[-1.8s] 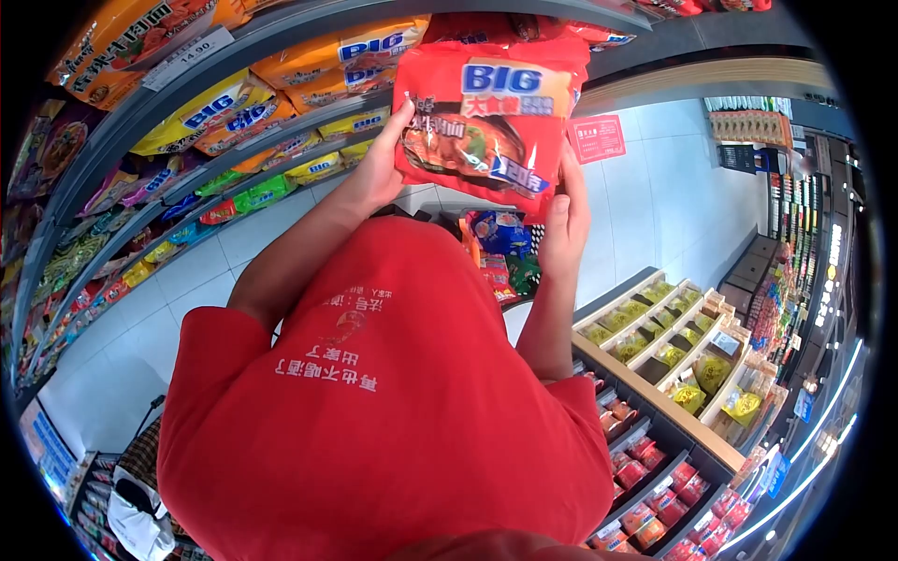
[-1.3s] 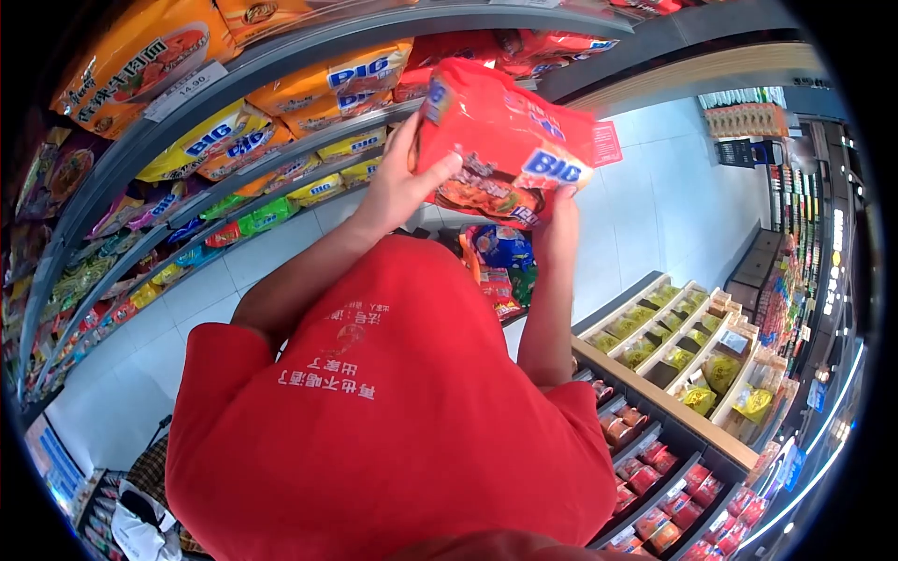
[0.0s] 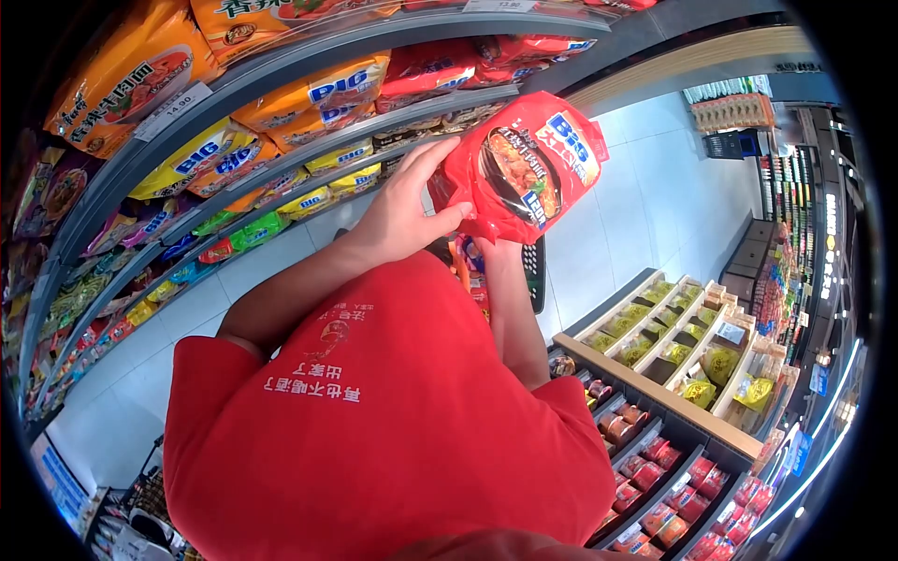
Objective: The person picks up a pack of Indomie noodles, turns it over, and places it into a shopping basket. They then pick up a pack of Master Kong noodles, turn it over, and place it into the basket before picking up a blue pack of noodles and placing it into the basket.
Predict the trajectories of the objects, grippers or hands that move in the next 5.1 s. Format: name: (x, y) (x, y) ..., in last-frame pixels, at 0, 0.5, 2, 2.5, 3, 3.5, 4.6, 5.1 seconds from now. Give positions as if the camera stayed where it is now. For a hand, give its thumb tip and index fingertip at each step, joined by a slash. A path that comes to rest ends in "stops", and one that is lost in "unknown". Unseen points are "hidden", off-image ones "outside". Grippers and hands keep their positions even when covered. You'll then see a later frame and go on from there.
red BIG noodle multipack: (519, 167) (519, 170) (520, 171) (516, 167) (515, 169) (492, 155) (472, 145) (484, 148)
left hand: (464, 208)/(458, 140) (462, 202)/(455, 141) (461, 222)/(457, 176) (450, 213)/(451, 196) (447, 214)/(436, 204) (452, 194)/(444, 126) (388, 134)/(421, 142) (451, 174)/(424, 116)
right hand: (527, 174)/(498, 149) (533, 180)/(505, 155) (527, 178)/(500, 153) (528, 186)/(498, 163) (525, 190)/(497, 168) (558, 191)/(529, 169) (551, 200)/(535, 187) (556, 163)/(528, 162)

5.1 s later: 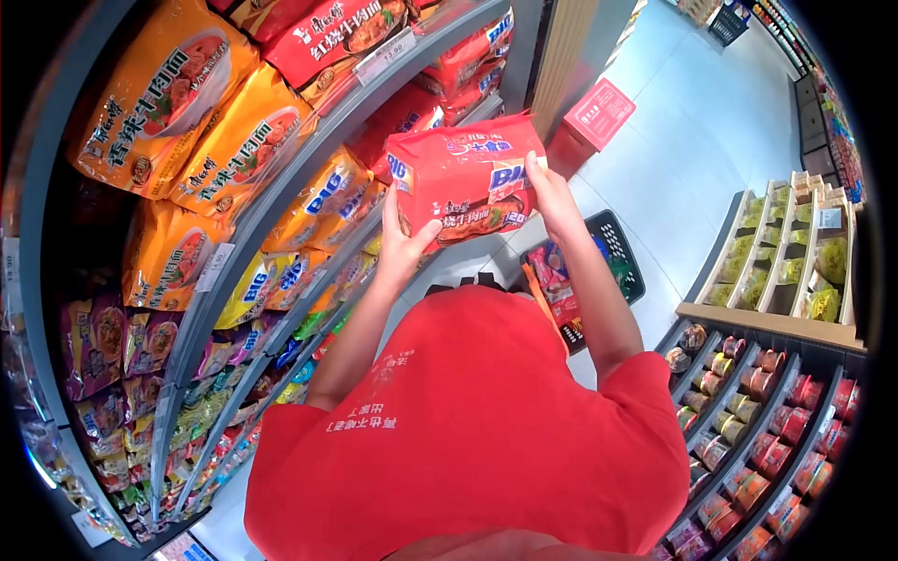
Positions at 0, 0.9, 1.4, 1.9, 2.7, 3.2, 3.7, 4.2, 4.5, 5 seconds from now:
red BIG noodle multipack: (464, 180) (423, 118) (412, 115) (409, 112) (390, 119) stops
left hand: (437, 221)/(398, 183) (430, 177)/(390, 169) (409, 165)/(402, 160) (387, 152)/(383, 150) (387, 148)/(384, 146) (410, 180)/(416, 173) (387, 315)/(387, 322) (407, 290)/(406, 293) (454, 330)/(452, 329) (382, 395)/(384, 396)
right hand: (528, 155)/(512, 168) (468, 75)/(451, 86) (453, 73)/(443, 85) (447, 75)/(446, 85) (414, 96)/(425, 96) (436, 118)/(443, 110) (535, 283)/(548, 281) (536, 313)/(547, 314) (538, 322)/(547, 320) (537, 333)/(541, 328)

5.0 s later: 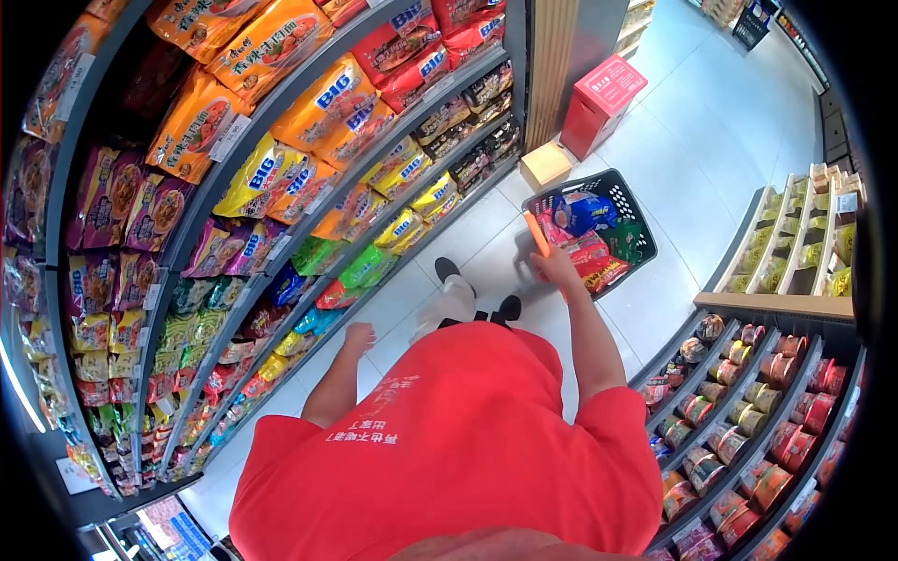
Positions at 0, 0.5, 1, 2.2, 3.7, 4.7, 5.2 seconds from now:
left hand: (372, 324)/(374, 326) (392, 312)/(394, 313) (409, 291)/(411, 294) (399, 292)/(399, 295) (401, 293)/(400, 295) (390, 291)/(387, 293) (391, 292)/(386, 292)

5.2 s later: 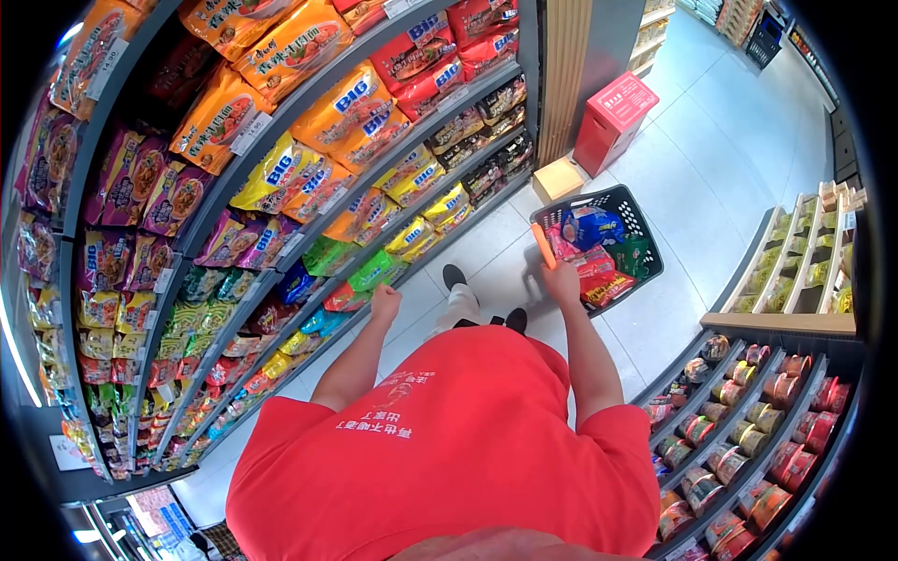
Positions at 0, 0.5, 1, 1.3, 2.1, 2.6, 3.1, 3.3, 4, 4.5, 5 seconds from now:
black shopping basket with orange handle: (596, 250) (596, 250) (596, 250) (597, 251) (595, 250) (589, 247) (575, 245) (571, 249) (547, 283) (510, 332) (502, 346)
left hand: (397, 294)/(392, 294) (400, 296)/(397, 293) (401, 297)/(399, 295) (403, 297)/(400, 295) (403, 298)/(400, 297) (398, 288)/(397, 289) (399, 312)/(397, 314) (396, 334)/(394, 336) (379, 399)/(378, 399) (394, 469)/(393, 469) (379, 464)/(380, 464)
right hand: (544, 265)/(555, 269) (544, 265)/(555, 270) (543, 265)/(555, 271) (544, 265)/(555, 270) (542, 264)/(554, 269) (541, 265)/(551, 270) (531, 253)/(534, 259) (533, 254)/(537, 262) (528, 279)/(539, 281) (516, 349)/(530, 344) (502, 362)/(516, 355)

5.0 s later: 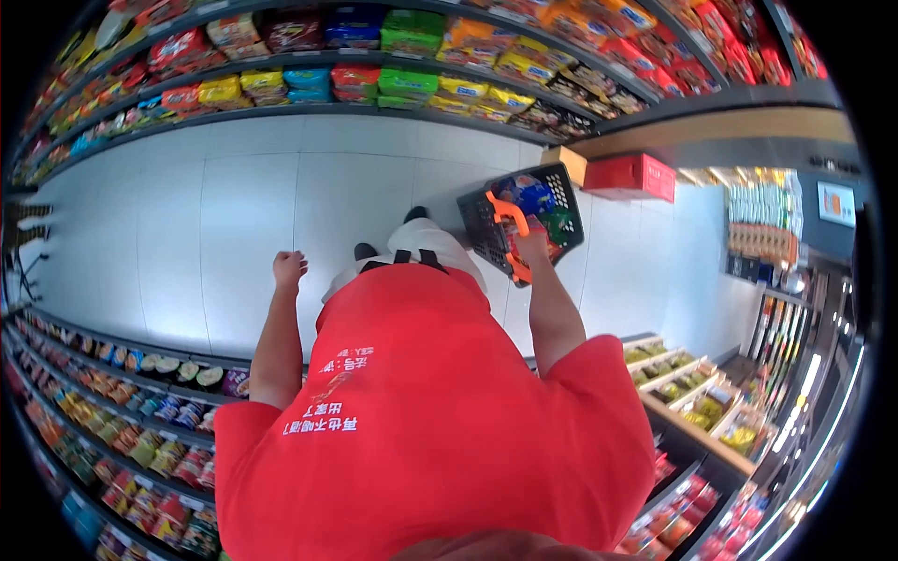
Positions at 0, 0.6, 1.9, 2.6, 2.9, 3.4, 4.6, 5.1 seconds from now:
black shopping basket with orange handle: (523, 222) (544, 205) (480, 192) (433, 192) (427, 185) (419, 180) (351, 148) (335, 148)
left hand: (299, 253)/(297, 254) (274, 232)/(270, 231) (226, 246)/(224, 248) (209, 266)/(209, 266) (204, 259)/(203, 260) (171, 201)/(170, 202) (177, 108)/(180, 111) (151, 135)/(155, 138)
right hand: (516, 233)/(522, 238) (520, 202)/(525, 210) (460, 162)/(463, 171) (400, 173)/(404, 185) (395, 158)/(398, 168) (391, 136)/(391, 145) (289, 137)/(299, 145) (283, 140)/(291, 144)

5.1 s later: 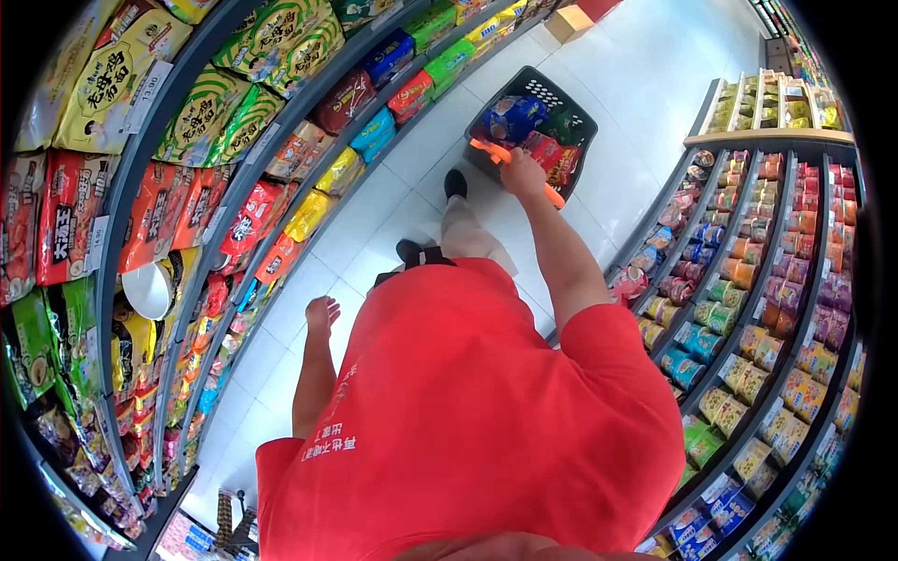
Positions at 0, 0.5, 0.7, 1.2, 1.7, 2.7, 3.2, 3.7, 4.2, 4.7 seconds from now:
blue noodle multipack: (515, 116) (515, 116) (515, 116) (515, 116) (515, 115) (523, 59) (474, 69) (519, 95) (560, 100) (524, 75)
left hand: (326, 298)/(330, 297) (335, 245)/(335, 245) (340, 232)/(340, 232) (412, 155)/(412, 161) (443, 143)/(440, 150) (479, 33)/(471, 31) (449, 53)/(456, 37) (491, 71)/(494, 67) (565, 69)/(568, 69) (515, 15)/(512, 21)
right hand: (508, 162)/(515, 159) (502, 172)/(513, 171) (501, 154)/(506, 168) (510, 128)/(501, 138) (518, 127)/(505, 126) (547, 65)/(545, 82) (501, 69)/(510, 97) (552, 105)/(554, 128) (599, 115)/(585, 114) (574, 97)/(550, 93)

